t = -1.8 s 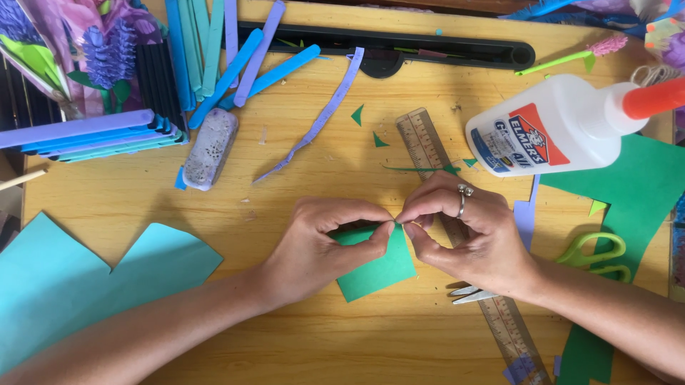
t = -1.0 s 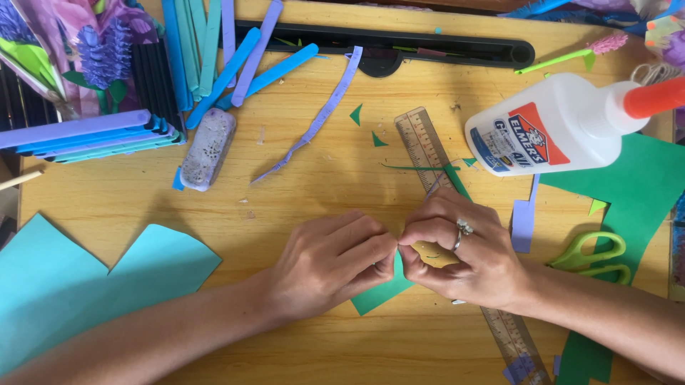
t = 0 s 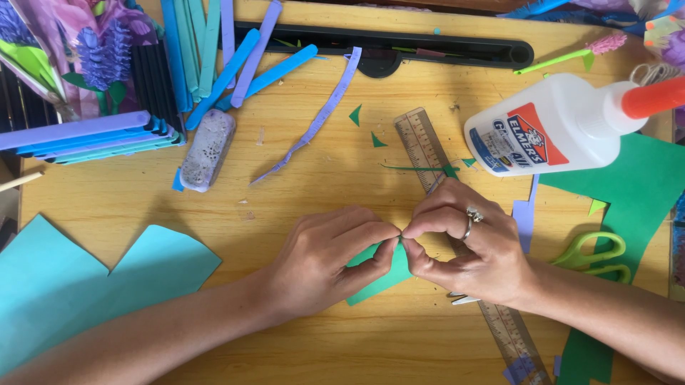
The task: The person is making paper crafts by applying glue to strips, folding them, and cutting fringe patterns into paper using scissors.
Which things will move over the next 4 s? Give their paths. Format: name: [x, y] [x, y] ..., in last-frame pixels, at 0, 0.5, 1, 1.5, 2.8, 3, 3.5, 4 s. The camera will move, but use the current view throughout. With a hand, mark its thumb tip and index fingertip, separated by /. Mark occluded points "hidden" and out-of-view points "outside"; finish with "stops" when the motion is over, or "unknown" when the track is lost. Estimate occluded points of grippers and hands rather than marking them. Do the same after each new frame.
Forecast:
small green paper square: [379, 269] [382, 273] [384, 273] [385, 266] [387, 276] [385, 275] [393, 273] [393, 266]
left hand: [393, 239]/[393, 240] [396, 245]/[395, 242] [394, 240]/[392, 240] [391, 232]/[392, 233] [394, 239]/[384, 246] [387, 231]/[381, 247] [395, 241]/[387, 240] [390, 232]/[385, 236]

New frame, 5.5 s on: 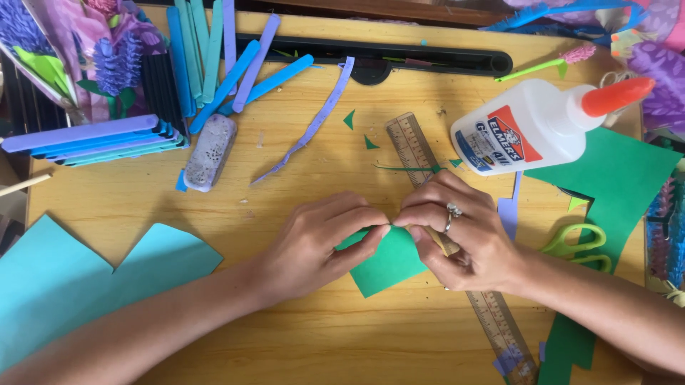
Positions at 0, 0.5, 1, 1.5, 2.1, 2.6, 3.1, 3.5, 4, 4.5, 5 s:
small green paper square: [382, 258] [382, 264] [381, 279] [391, 282] [389, 276] [391, 270] [389, 269] [392, 268] [396, 266] [387, 266] [388, 269]
left hand: [385, 229]/[382, 227] [382, 230]/[386, 232] [385, 233]/[393, 242] [393, 244]/[392, 242] [388, 231]/[396, 244] [386, 231]/[391, 239] [383, 236]/[386, 231] [380, 233]/[385, 232] [382, 225]/[386, 233] [387, 228]/[395, 233] [388, 231]/[386, 238]
right hand: [408, 226]/[401, 223] [400, 224]/[403, 221] [402, 238]/[398, 240] [399, 243]/[407, 240] [410, 232]/[403, 238] [408, 231]/[404, 240] [404, 241]/[407, 248] [404, 238]/[408, 246] [406, 233]/[404, 233] stops

